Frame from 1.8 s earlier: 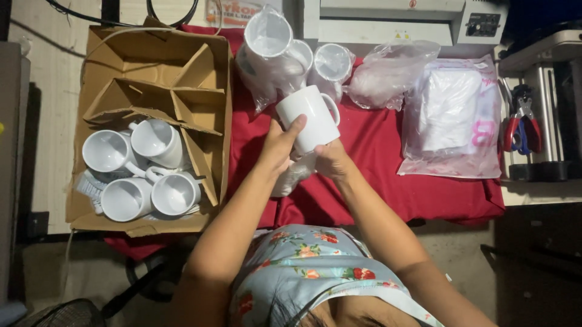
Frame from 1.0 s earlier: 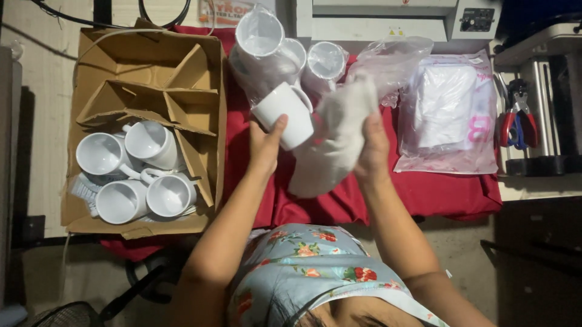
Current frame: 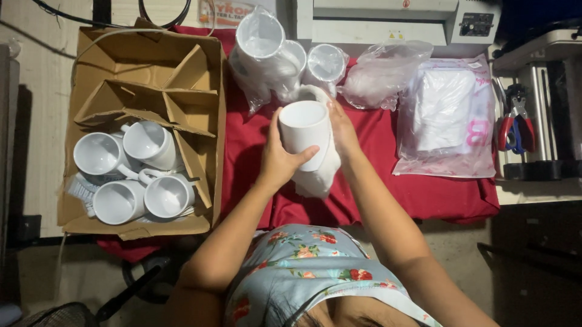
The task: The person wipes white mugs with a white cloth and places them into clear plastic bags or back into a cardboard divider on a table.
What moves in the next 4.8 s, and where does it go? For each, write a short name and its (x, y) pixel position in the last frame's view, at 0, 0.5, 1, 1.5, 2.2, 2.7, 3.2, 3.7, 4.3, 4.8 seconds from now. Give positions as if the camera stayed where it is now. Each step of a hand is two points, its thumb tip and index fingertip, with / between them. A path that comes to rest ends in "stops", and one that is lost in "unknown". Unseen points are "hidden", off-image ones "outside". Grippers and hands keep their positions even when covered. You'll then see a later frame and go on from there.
white ceramic mug: (305, 133) (296, 136) (298, 137) (304, 134) (310, 136) (309, 139) (313, 126) (318, 130) (315, 139) (300, 141)
white wiping cloth: (318, 171) (334, 150) (336, 146) (337, 154) (333, 165) (330, 169) (320, 175) (317, 172) (310, 178) (321, 173)
left hand: (315, 148)/(275, 108) (288, 143)/(289, 106) (282, 143)/(290, 114) (299, 147)/(292, 106) (304, 146)/(304, 124) (295, 139)/(301, 127) (292, 121)/(286, 102) (281, 113)/(291, 119) (290, 121)/(290, 106) (321, 163)/(288, 126)
right hand: (331, 103)/(319, 94) (342, 101)/(318, 100) (336, 107)/(319, 99) (356, 99)/(333, 99) (358, 100)/(342, 95) (337, 105)/(322, 93) (344, 111)/(316, 110) (348, 110)/(325, 104) (326, 120)/(313, 120) (331, 113)/(318, 116)

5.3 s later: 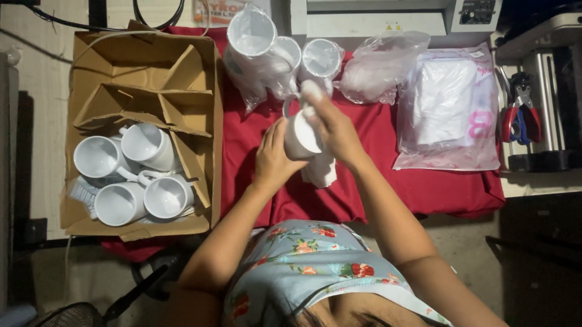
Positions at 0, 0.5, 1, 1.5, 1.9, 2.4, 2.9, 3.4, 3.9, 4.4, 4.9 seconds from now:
white ceramic mug: (303, 134) (304, 133) (300, 121) (282, 108) (281, 110) (303, 123) (309, 125) (305, 128) (284, 129) (320, 138) (333, 135)
white wiping cloth: (319, 162) (323, 158) (319, 164) (313, 144) (344, 127) (345, 127) (310, 169) (312, 168) (321, 169) (324, 190) (324, 190)
left hand: (307, 160)/(283, 117) (308, 159)/(284, 119) (316, 153)/(290, 120) (254, 117)/(292, 110) (246, 117)/(290, 104) (287, 132)/(301, 128) (285, 143)/(301, 136) (292, 134)/(295, 118) (264, 126)/(283, 122) (297, 123)/(318, 134) (301, 124)/(313, 144)
right hand: (304, 123)/(300, 104) (317, 111)/(316, 87) (322, 116)/(306, 113) (310, 140)/(323, 112) (360, 124)/(359, 107) (291, 169)/(293, 138) (319, 146)/(309, 131) (330, 151)/(305, 132) (339, 162)/(331, 145) (321, 171)/(328, 165) (336, 145)/(337, 157)

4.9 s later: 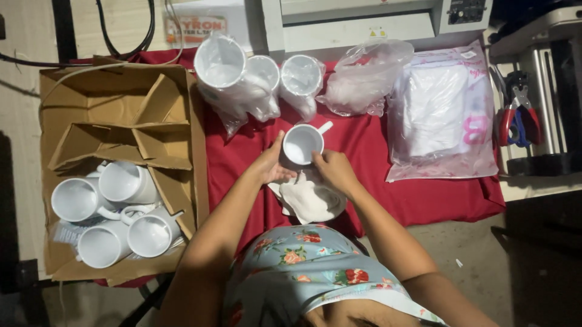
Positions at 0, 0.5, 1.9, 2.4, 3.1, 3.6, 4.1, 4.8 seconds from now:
large clear bag of plastic wraps: (363, 79) (360, 78) (375, 110) (369, 110) (354, 115) (366, 111) (360, 118) (351, 98)
small clear plastic bag: hidden hidden hidden hidden hidden hidden (380, 154) (309, 124)
left hand: (279, 132)/(295, 151) (270, 146)/(278, 158) (359, 124)/(356, 99) (356, 136)/(366, 107) (309, 91)/(315, 87) (347, 110)/(351, 100) (388, 185)/(396, 176) (280, 112)/(281, 101)
right hand: (315, 151)/(318, 162) (359, 64)/(362, 65) (390, 134)/(385, 101) (392, 122)/(388, 108) (402, 109)/(398, 110) (351, 134)/(351, 127) (349, 147)/(357, 122) (376, 142)/(371, 133)

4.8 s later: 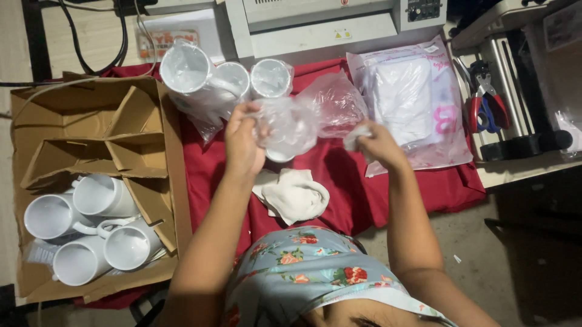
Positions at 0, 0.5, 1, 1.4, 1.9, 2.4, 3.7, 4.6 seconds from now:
white ceramic mug: (279, 151) (279, 151) (279, 151) (267, 138) (304, 136) (288, 159) (263, 140) (265, 138)
small clear plastic bag: (286, 126) (260, 140) (244, 144) (237, 148) (252, 142) (287, 130) (275, 136) (288, 138)
small crumpled plastic wad: (356, 138) (339, 133) (324, 142) (348, 157) stops
left hand: (256, 117)/(256, 106) (241, 143)/(236, 140) (229, 156)/(219, 150) (218, 163)/(215, 152) (229, 161)/(229, 144) (269, 142)/(281, 137) (256, 133)/(256, 127) (290, 167)/(281, 142)
right hand: (355, 140)/(350, 131) (349, 100)/(335, 99) (333, 128)/(331, 125) (283, 123)/(288, 111) (328, 123)/(326, 118) (305, 148)/(302, 130) (289, 127)/(295, 123) (311, 121)/(319, 105)

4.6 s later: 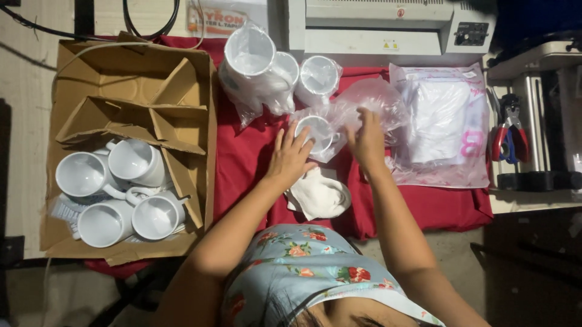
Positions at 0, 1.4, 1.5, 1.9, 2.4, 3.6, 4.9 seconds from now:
white ceramic mug: (313, 135) (308, 140) (308, 140) (308, 139) (309, 141) (313, 52) (311, 57)
white ceramic mug: (83, 174) (83, 174) (83, 174) (83, 174) (83, 174) (83, 174) (71, 175)
small clear plastic bag: (320, 138) (316, 136) (315, 137) (306, 132) (309, 134) (312, 48) (313, 63)
left hand: (316, 167)/(312, 141) (321, 161)/(305, 150) (322, 160)/(306, 151) (307, 143)/(301, 138) (305, 150)/(304, 149) (288, 96)/(296, 66) (103, 188)/(103, 183)
right hand: (345, 126)/(357, 111) (350, 124)/(342, 125) (341, 128)/(333, 129) (321, 153)/(314, 146) (313, 163)/(311, 156) (304, 87)/(306, 76) (113, 181)/(86, 171)

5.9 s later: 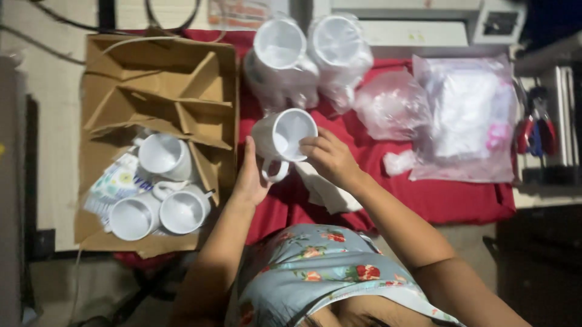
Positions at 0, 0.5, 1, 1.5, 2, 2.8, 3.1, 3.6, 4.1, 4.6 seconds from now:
white ceramic mug: (286, 135) (293, 130) (288, 138) (307, 129) (314, 135) (320, 139) (315, 136) (320, 126) (315, 127) (304, 150)
white wiping cloth: (327, 191) (323, 180) (346, 166) (323, 149) (347, 143) (348, 147) (302, 188) (310, 179) (303, 181) (311, 183)
left hand: (246, 139)/(274, 133) (269, 124)/(277, 120) (257, 122)/(287, 122) (291, 125)/(283, 109) (295, 123)/(282, 111) (309, 130)/(281, 105) (295, 132)/(279, 102) (295, 130)/(306, 124) (285, 131)/(310, 118) (290, 125)/(308, 126)
right hand: (306, 155)/(303, 149) (334, 186)/(345, 173) (390, 147)/(383, 148) (336, 156)/(330, 152) (310, 150)/(310, 138) (314, 191)/(306, 163) (316, 163)/(311, 132) (359, 143)/(317, 121) (353, 140)/(309, 126) (325, 114)/(314, 128)

